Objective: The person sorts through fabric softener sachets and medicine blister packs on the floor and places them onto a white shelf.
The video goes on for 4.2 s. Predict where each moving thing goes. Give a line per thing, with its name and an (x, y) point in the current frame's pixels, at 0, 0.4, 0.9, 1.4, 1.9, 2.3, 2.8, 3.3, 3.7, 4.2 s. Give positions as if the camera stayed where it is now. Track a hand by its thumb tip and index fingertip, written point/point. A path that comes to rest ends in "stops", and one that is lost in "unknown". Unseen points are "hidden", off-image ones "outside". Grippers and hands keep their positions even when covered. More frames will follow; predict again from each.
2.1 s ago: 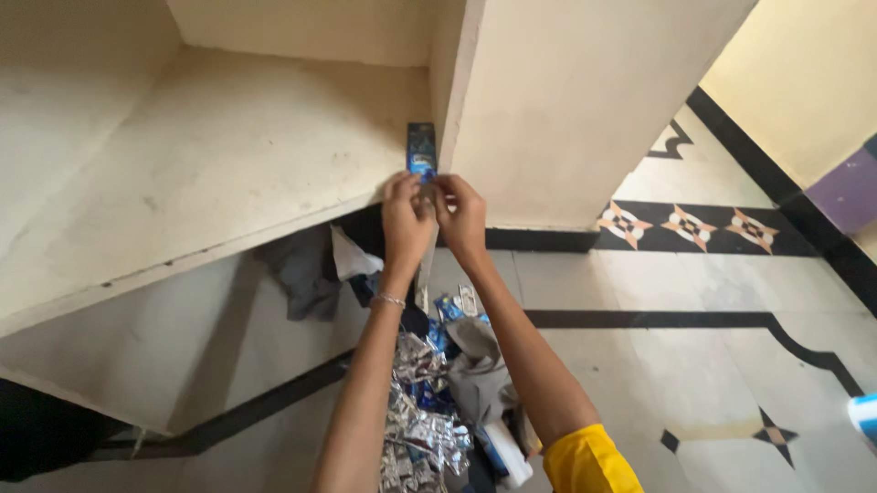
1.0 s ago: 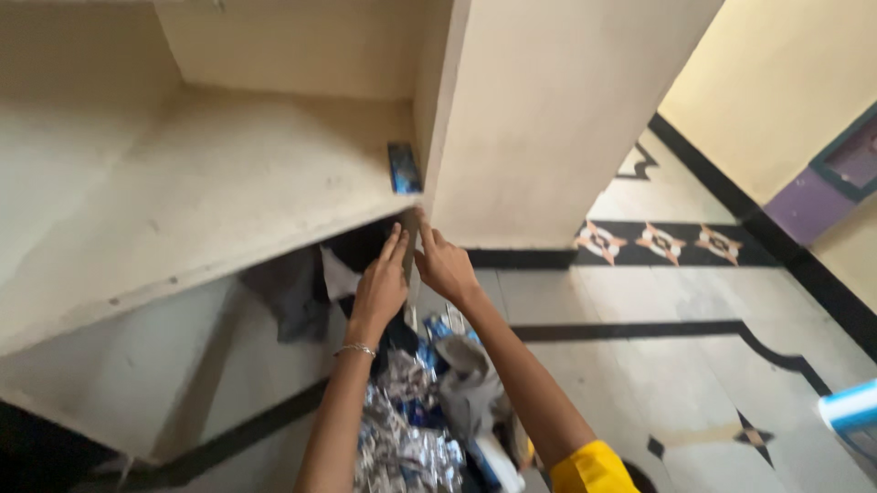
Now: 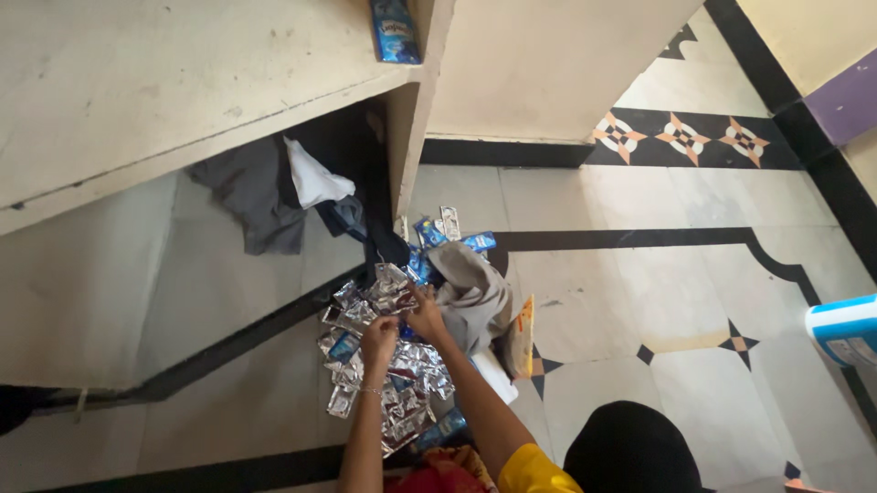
blue fabric softener sachet: (399, 305) (393, 296) (396, 290) (389, 296) (399, 308) (403, 289) (390, 146) (360, 41) (366, 32) (350, 41)
left hand: (397, 315)/(396, 315) (389, 311)/(390, 313) (385, 305)/(387, 305) (390, 296)/(389, 294) (396, 305)/(397, 298) (396, 280)/(388, 274) (381, 166)/(364, 136) (363, 103)/(355, 82) (376, 121)/(367, 82) (388, 234)/(384, 219)
right hand: (398, 308)/(402, 276) (409, 294)/(413, 283) (420, 290)/(417, 282) (410, 346)/(402, 336) (414, 309)/(410, 299) (405, 299)/(409, 293) (404, 162)/(402, 146) (386, 80)/(376, 72) (380, 101)/(379, 68) (405, 192)/(403, 191)

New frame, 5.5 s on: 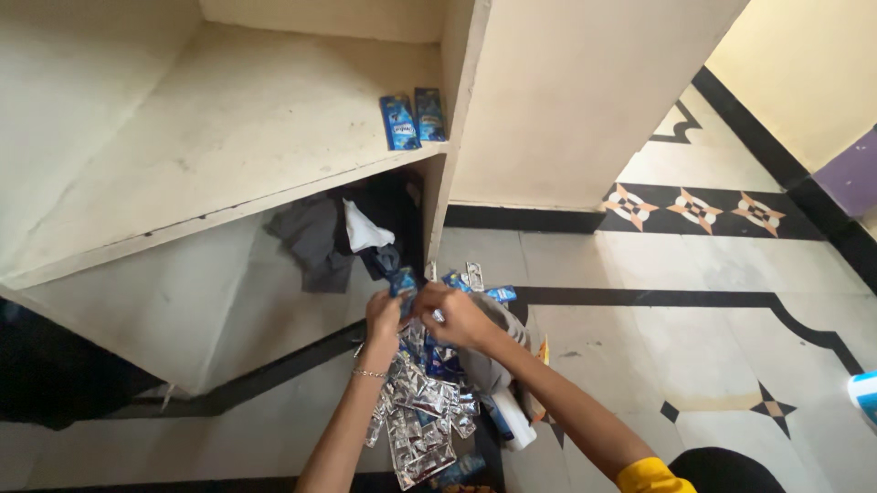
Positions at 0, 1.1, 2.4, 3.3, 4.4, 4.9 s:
blue fabric softener sachet: (406, 289) (430, 142) (435, 122) (430, 126) (433, 116) (433, 116)
left hand: (400, 289)/(400, 287) (417, 174)/(412, 150) (400, 185)/(410, 153) (399, 188)/(411, 155) (417, 273)/(427, 273) (417, 339)/(422, 330)
right hand: (426, 310)/(418, 309) (449, 159)/(445, 149) (434, 141)/(432, 115) (432, 176)/(430, 147) (416, 331)/(413, 315) (438, 354)/(429, 337)

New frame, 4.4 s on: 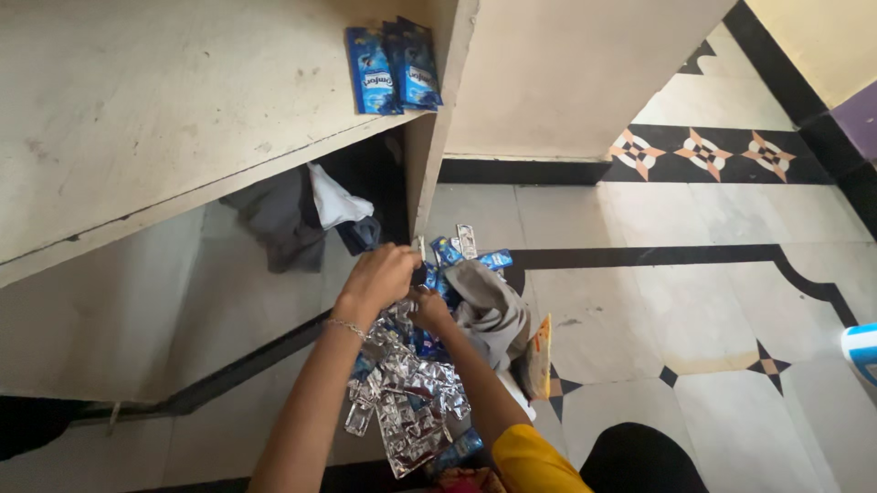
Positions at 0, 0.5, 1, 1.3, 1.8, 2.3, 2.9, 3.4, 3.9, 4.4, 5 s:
blue fabric softener sachet: hidden hidden (431, 333) (432, 331) (430, 318) (445, 215) (400, 196) (439, 153) (364, 117) (349, 96) (364, 83)
blue fabric softener sachet: hidden hidden hidden hidden (396, 295) (397, 307) (388, 259) (431, 244) (389, 195) (362, 208) (336, 172)
left hand: (402, 265)/(413, 264) (405, 331)/(411, 319) (386, 376)/(392, 348) (395, 361)/(389, 340) (401, 315)/(397, 306) (402, 246)/(411, 248) (392, 201)/(395, 208) (426, 184)/(424, 196) (367, 115)/(362, 143) (333, 118)/(344, 153) (297, 112)/(325, 132)
right hand: (404, 315)/(400, 297) (430, 340)/(418, 321) (444, 338)/(441, 328) (442, 341)/(443, 333) (439, 316)/(441, 312) (449, 205)/(448, 200) (433, 205)/(412, 201) (451, 137)/(450, 146) (382, 111)/(373, 126) (374, 107)/(370, 96) (390, 108)/(392, 94)

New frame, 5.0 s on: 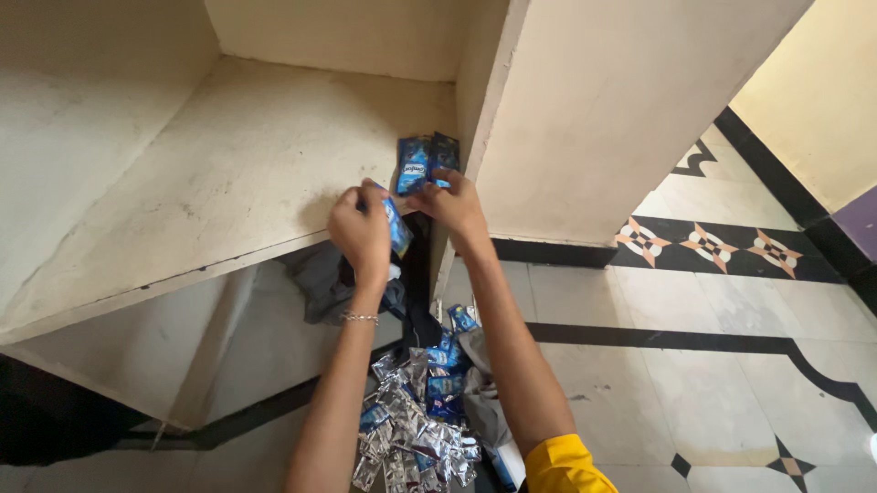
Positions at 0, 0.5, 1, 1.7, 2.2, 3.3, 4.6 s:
blue fabric softener sachet: (391, 222) (403, 224) (458, 245) (442, 171) (442, 167) (450, 159) (450, 159)
left hand: (369, 182)/(384, 196) (353, 185)/(364, 190) (447, 236)/(448, 241) (407, 209)/(401, 182) (418, 216)/(421, 186) (389, 300)/(411, 266) (430, 392)/(427, 385)
right hand: (428, 183)/(429, 174) (433, 225)/(430, 227) (457, 176)/(454, 178) (449, 190)/(451, 189) (438, 199)/(437, 183) (502, 278)/(487, 260) (444, 400)/(437, 389)

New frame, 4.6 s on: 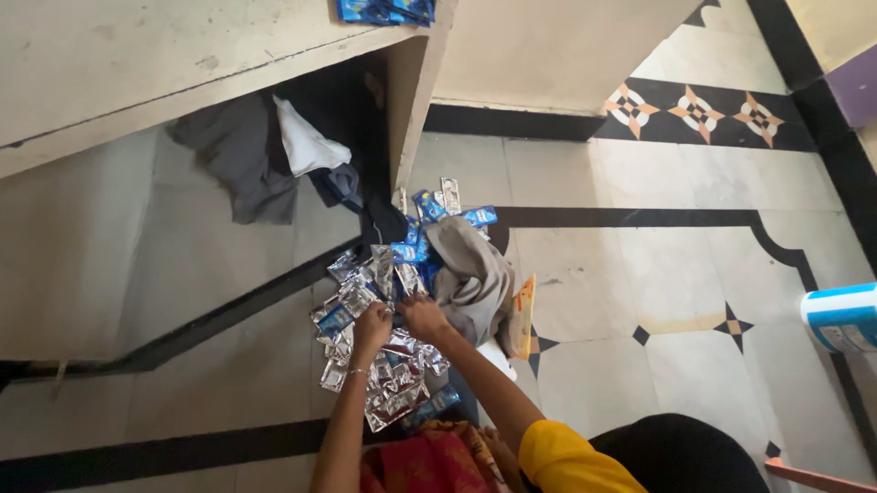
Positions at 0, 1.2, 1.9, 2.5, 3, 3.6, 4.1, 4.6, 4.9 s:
blue fabric softener sachet: hidden (377, 91) (343, 38) (369, 33) (362, 18) (360, 6) stops
left hand: (390, 310)/(386, 303) (334, 106)/(322, 90) (347, 80)/(339, 46) (360, 87)/(349, 54) (354, 102)/(355, 60) (379, 200)/(391, 182) (365, 262)/(364, 251) (374, 254)/(373, 243) (368, 243)/(369, 231)
right hand: (405, 317)/(397, 306) (459, 71)/(454, 70) (360, 80)/(352, 32) (401, 66)/(396, 63) (390, 101)/(371, 46) (417, 173)/(393, 141) (394, 269)/(387, 260) (377, 280)/(372, 266) (363, 262)/(368, 255)

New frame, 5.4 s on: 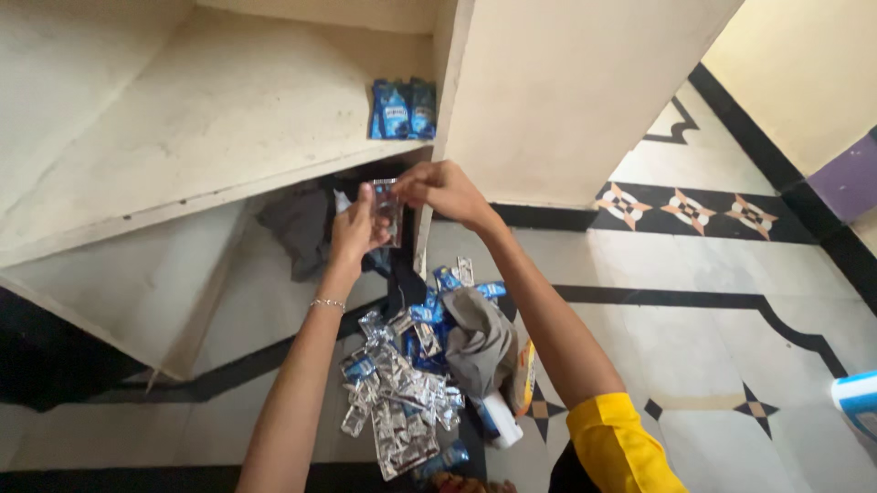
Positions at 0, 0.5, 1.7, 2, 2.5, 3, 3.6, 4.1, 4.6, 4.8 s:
blue fabric softener sachet: (384, 212) (353, 126) (418, 116) stops
blue fabric softener sachet: hidden hidden hidden hidden hidden hidden hidden (400, 290) (404, 253) (404, 206)
left hand: (367, 191)/(383, 216) (365, 144)/(348, 105) (392, 174)/(387, 134) (374, 187)/(351, 131) (363, 230)/(390, 203) (376, 355)/(379, 355) (381, 353)/(380, 353) (396, 313)/(398, 304) (391, 270)/(396, 256) (392, 232)/(393, 227)
right hand: (407, 187)/(397, 190) (436, 151)/(418, 142) (425, 161)/(418, 130) (409, 186)/(413, 178) (433, 339)/(424, 326) (428, 355)/(410, 338) (416, 357)/(414, 349) (425, 269)/(406, 269) (430, 233)/(430, 234) (430, 174)/(426, 169)

